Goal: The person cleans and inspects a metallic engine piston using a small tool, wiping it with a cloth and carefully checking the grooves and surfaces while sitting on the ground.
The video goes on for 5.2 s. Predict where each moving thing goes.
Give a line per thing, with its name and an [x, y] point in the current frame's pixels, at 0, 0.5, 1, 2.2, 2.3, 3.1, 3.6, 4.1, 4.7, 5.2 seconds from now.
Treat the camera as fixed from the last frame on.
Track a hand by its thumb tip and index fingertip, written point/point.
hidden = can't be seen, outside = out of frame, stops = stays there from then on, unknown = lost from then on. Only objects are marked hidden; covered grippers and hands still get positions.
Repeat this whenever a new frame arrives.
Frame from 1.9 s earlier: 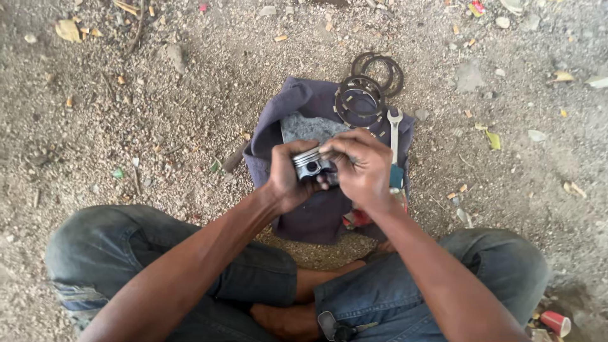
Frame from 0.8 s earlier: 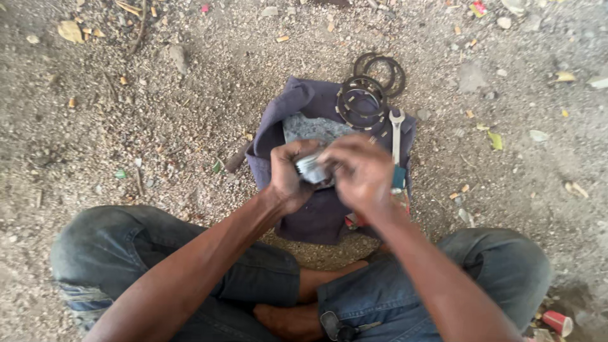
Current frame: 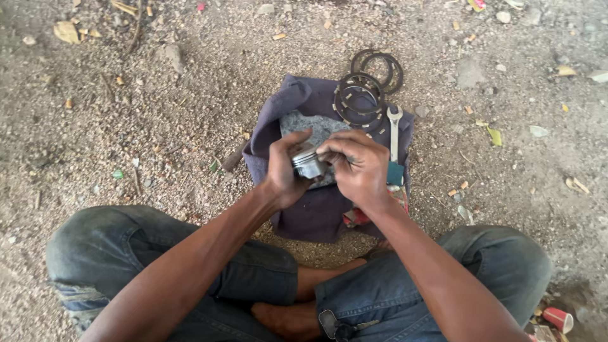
left hand: [302, 133]/[318, 144] [303, 142]/[316, 145] [297, 132]/[317, 143] [296, 136]/[308, 137] [294, 138]/[308, 140] [294, 124]/[315, 143] [296, 120]/[325, 144] [302, 139]/[309, 141] [303, 141]/[304, 136] [299, 142]/[304, 142]

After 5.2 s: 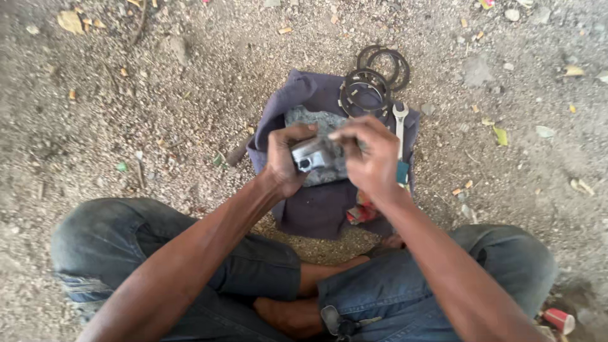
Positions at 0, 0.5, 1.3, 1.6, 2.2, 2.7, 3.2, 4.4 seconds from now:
thin flat metal blade: [330, 139] [316, 157] [305, 161] [311, 149] [312, 161] [321, 149] stops
left hand: [306, 135]/[311, 135] [303, 134]/[312, 134] [292, 116]/[314, 134] [298, 124]/[321, 139] [306, 131]/[322, 136] [299, 126]/[319, 134] [298, 123]/[326, 133] [297, 121]/[322, 136]
right hand: [344, 131]/[332, 131] [332, 156]/[320, 153] [332, 161]/[314, 159] [327, 146]/[314, 141] [339, 159]/[321, 155] [338, 152]/[327, 147] [335, 148]/[326, 145] [337, 147]/[322, 140]

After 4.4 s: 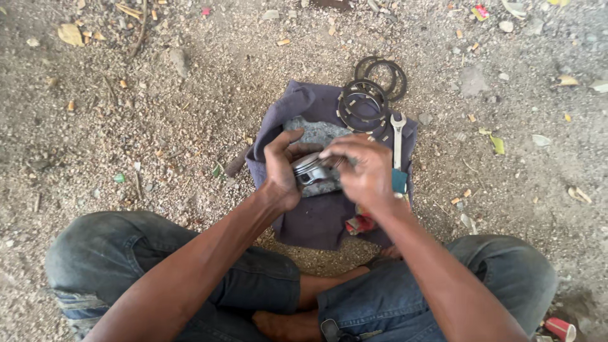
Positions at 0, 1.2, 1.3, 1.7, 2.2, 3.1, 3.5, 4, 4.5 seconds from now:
thin flat metal blade: [321, 158] [331, 156] [324, 158] [320, 158] [315, 159] [322, 152] [314, 159] [312, 166] [327, 155]
left hand: [296, 132]/[321, 146] [293, 130]/[320, 149] [291, 124]/[318, 146] [299, 140]/[317, 135] [299, 126]/[310, 139] [298, 132]/[327, 143] [309, 138]/[321, 139] [309, 132]/[322, 134] [311, 140]/[322, 140]
right hand: [336, 157]/[321, 150] [352, 155]/[332, 150] [344, 161]/[330, 154] [344, 165]/[324, 156] [337, 169]/[317, 159] [342, 156]/[327, 148] [337, 164]/[320, 156] [341, 162]/[322, 156] [340, 155]/[328, 149]

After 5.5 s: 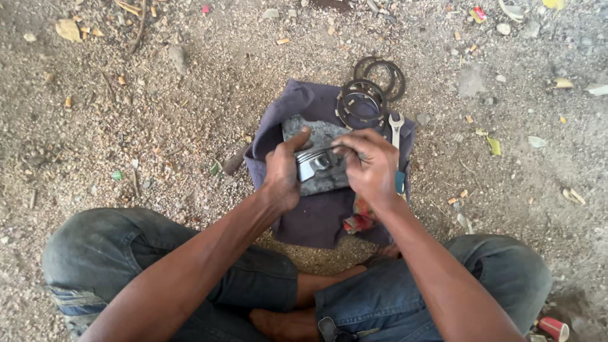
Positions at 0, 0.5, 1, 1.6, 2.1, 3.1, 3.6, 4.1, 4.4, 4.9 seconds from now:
silver engine piston: [313, 164] [307, 165] [310, 166] [315, 167] [300, 153] [292, 176] [312, 188] [296, 168] [321, 209] [304, 156]
thin flat metal blade: [333, 147] [324, 152] [322, 153] [329, 150] [367, 136] [370, 174] [372, 141] [327, 182] [375, 134] [331, 148]
red patterned rag: [362, 218] [362, 218] [362, 218] [362, 218] [362, 218] [380, 223] [347, 186] [308, 147] [342, 197] [350, 222]
left hand: [303, 133]/[312, 145] [289, 131]/[307, 145] [289, 127]/[316, 141] [305, 139]/[319, 146] [282, 122]/[297, 128] [306, 155]/[310, 161] [326, 169]/[333, 167] [307, 148]/[302, 139] [341, 201]/[337, 183] [294, 132]/[303, 129]
right hand: [347, 147]/[334, 137] [339, 155]/[323, 146] [341, 162]/[326, 150] [339, 149]/[329, 139] [372, 143]/[369, 130] [369, 166]/[369, 170] [380, 133]/[375, 131] [325, 175]/[324, 170] [380, 134]/[380, 129] [337, 152]/[332, 144]

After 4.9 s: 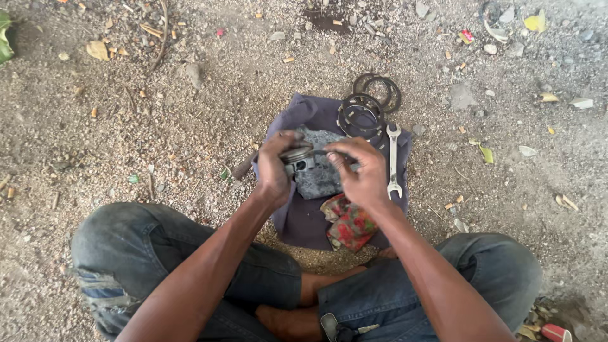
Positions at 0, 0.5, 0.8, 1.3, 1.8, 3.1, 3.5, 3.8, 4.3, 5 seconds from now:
silver engine piston: [299, 160] [301, 164] [303, 164] [304, 165] [303, 165] [306, 172] [305, 171] [305, 175] [308, 175] [312, 173]
thin flat metal blade: [323, 151] [312, 154] [320, 151] [318, 151] [320, 150] [321, 160] [319, 159] [308, 169] [312, 165] [312, 164]
left hand: [289, 137]/[298, 135] [297, 144]/[303, 143] [303, 149]/[302, 146] [300, 150]/[302, 145] [302, 143]/[306, 146] [307, 149]/[313, 145] [305, 151]/[308, 147] [306, 151]/[309, 145] [306, 153]/[310, 148] [306, 152]/[304, 144]
right hand: [328, 155]/[324, 147] [317, 157]/[313, 150] [331, 150]/[321, 144] [325, 146]/[318, 141] [332, 149]/[320, 141] [330, 156]/[323, 156] [331, 161]/[319, 155] [328, 171]/[316, 167] [332, 165]/[318, 163] [328, 158]/[319, 156]

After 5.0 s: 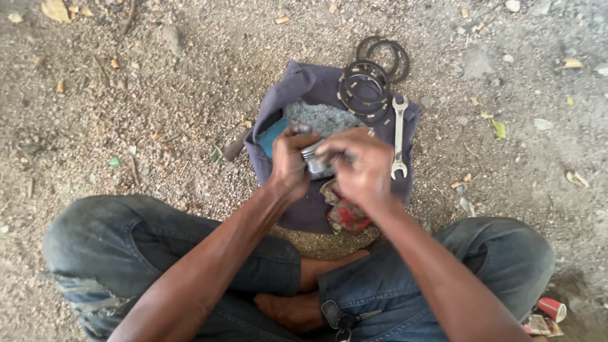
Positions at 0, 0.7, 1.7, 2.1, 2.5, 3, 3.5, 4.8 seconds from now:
silver engine piston: [316, 160] [310, 151] [306, 163] [305, 161] [305, 166] [301, 158] [306, 164] [310, 160]
thin flat metal blade: [318, 153] [322, 140] [313, 154] [318, 147] [307, 160] [293, 172] [305, 155] [315, 147]
left hand: [311, 136]/[308, 127] [292, 117]/[307, 126] [292, 118]/[305, 131] [297, 120]/[308, 134] [297, 120]/[305, 137] [299, 118]/[312, 136] [292, 121]/[305, 135] [306, 133]/[318, 134]
right hand: [336, 146]/[326, 145] [327, 139]/[325, 133] [337, 151]/[317, 150] [338, 148]/[320, 146] [330, 158]/[313, 158] [312, 169]/[297, 167] [332, 155]/[312, 153] [326, 147]/[319, 144]

